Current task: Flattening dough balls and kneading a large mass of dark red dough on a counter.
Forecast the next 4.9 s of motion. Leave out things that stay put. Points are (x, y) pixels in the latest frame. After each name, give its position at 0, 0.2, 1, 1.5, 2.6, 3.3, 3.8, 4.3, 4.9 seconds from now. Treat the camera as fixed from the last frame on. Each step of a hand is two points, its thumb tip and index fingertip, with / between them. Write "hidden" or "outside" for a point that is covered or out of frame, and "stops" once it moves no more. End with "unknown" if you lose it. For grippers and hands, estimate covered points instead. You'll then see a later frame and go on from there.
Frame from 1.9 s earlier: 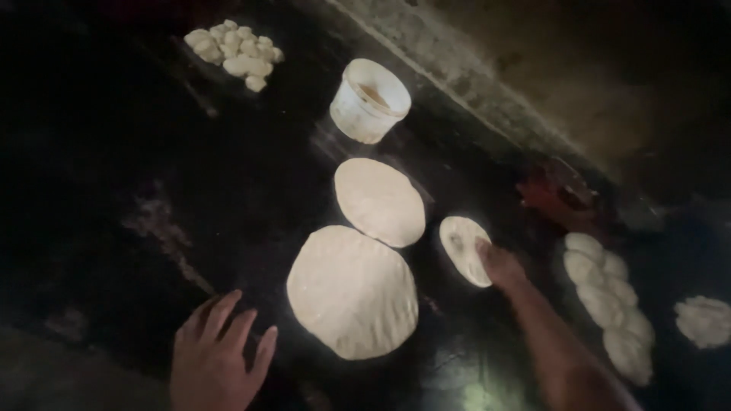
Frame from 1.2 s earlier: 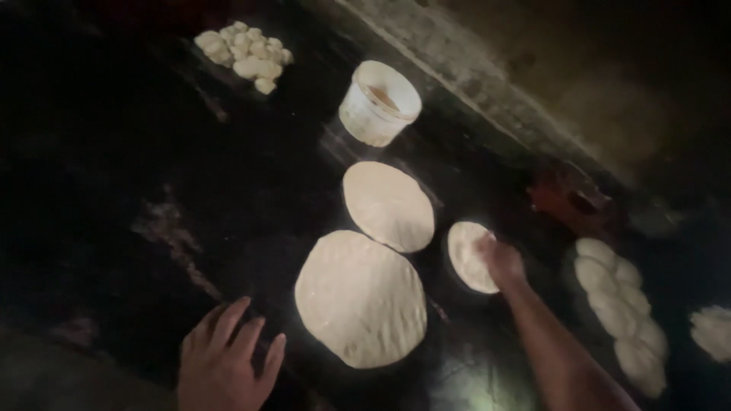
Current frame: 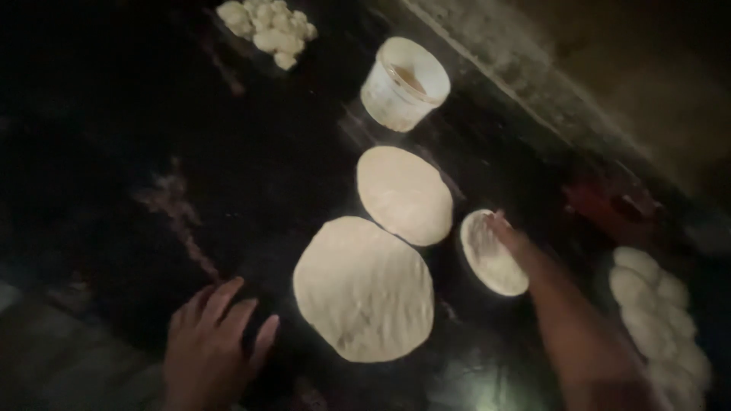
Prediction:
right hand: (508, 209)/(483, 217) (504, 205)/(484, 216) (488, 219)/(487, 210) (498, 209)/(482, 212) (501, 235)/(488, 241) (490, 226)/(497, 219) (530, 221)/(520, 238) (533, 240)/(528, 240) (514, 292)/(522, 279)

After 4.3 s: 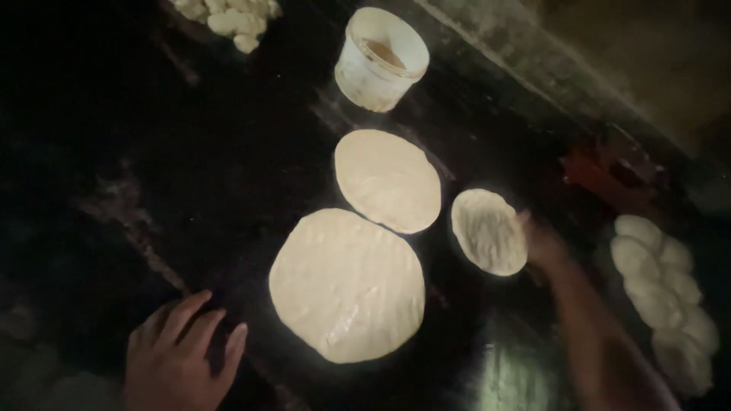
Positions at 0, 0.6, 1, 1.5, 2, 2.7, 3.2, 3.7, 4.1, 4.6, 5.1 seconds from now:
left hand: (233, 334)/(212, 317) (239, 330)/(216, 315) (245, 331)/(224, 309) (243, 330)/(226, 309) (246, 332)/(228, 310) (243, 330)/(226, 307) (249, 327)/(230, 306) (250, 327)/(231, 307) (249, 325)/(230, 302) (256, 321)/(235, 304) (255, 329)/(236, 310)
right hand: (518, 212)/(513, 212) (503, 266)/(510, 252) (494, 284)/(493, 263) (483, 263)/(485, 248) (454, 255)/(453, 243) (515, 186)/(518, 190) (507, 182)/(493, 202) (492, 164)/(482, 176) (477, 166)/(464, 171) (444, 200)/(442, 193) (461, 216)/(457, 207)

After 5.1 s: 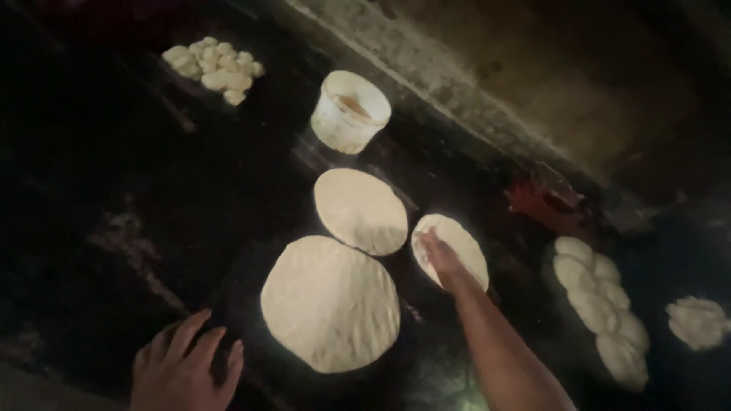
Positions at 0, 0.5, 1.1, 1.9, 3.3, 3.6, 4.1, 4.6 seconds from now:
left hand: (238, 351)/(219, 336) (227, 358)/(208, 342) (224, 361)/(205, 344) (227, 355)/(208, 334) (224, 357)/(209, 338) (221, 354)/(203, 336) (229, 341)/(212, 328) (231, 343)/(214, 330)
right hand: (426, 245)/(422, 239) (428, 273)/(433, 268) (461, 285)/(460, 275) (459, 230)/(462, 241) (451, 242)/(465, 234) (465, 242)/(469, 243) (479, 290)/(479, 277) (473, 302)/(471, 287)

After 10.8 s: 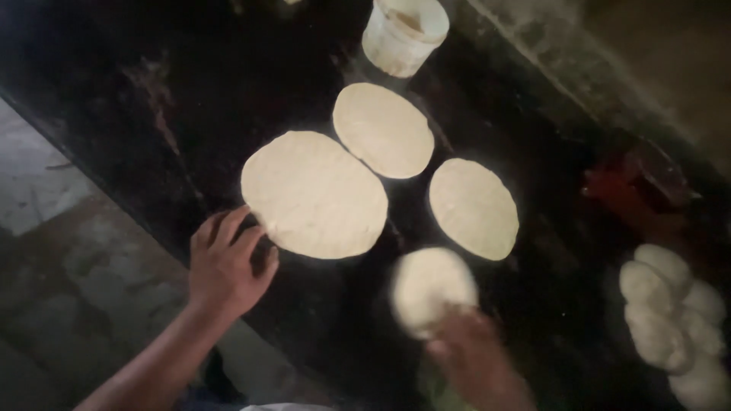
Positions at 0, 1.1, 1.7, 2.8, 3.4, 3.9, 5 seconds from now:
large pale dough piece: (434, 292) (408, 295) (401, 300) (393, 286) (396, 306) (396, 313) (392, 294)
left hand: (270, 255)/(257, 233) (272, 267)/(270, 258) (387, 295)/(400, 267) (396, 365)/(405, 313) (403, 399)/(401, 353) (385, 395)/(379, 350) (342, 271)/(354, 251)
right hand: (453, 338)/(463, 328) (432, 258)/(433, 254) (400, 275)/(413, 255) (408, 335)/(407, 299) (413, 361)/(404, 328) (382, 392)/(379, 347) (338, 308)/(365, 268)

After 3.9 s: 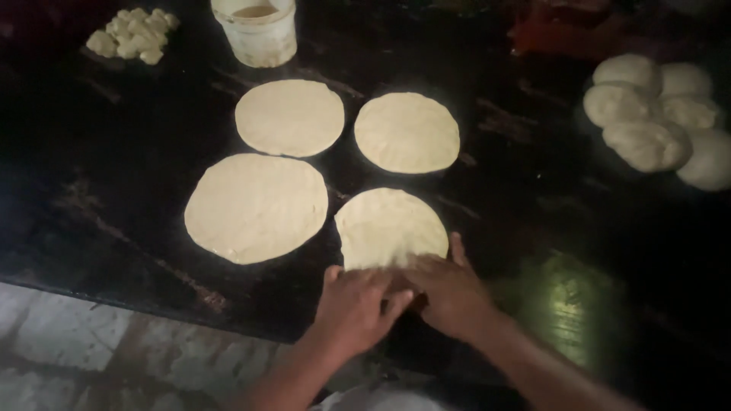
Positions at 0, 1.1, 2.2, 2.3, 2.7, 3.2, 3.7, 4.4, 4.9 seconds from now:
large pale dough piece: (392, 237) (386, 225) (392, 240) (385, 243) (375, 243) (369, 238) (377, 247) (372, 248) (379, 249)
left hand: (411, 303)/(395, 274) (313, 231)/(319, 211) (379, 233)/(374, 202) (386, 237)/(382, 202) (387, 255)/(385, 222) (396, 317)/(393, 265) (429, 349)/(417, 285) (434, 270)/(429, 220) (449, 236)/(441, 200)
right hand: (419, 304)/(399, 272) (349, 263)/(353, 219) (397, 224)/(397, 193) (400, 210)/(399, 191) (405, 243)/(402, 218) (412, 292)/(406, 255) (503, 321)/(493, 291) (578, 358)/(585, 332) (576, 369)/(582, 344)

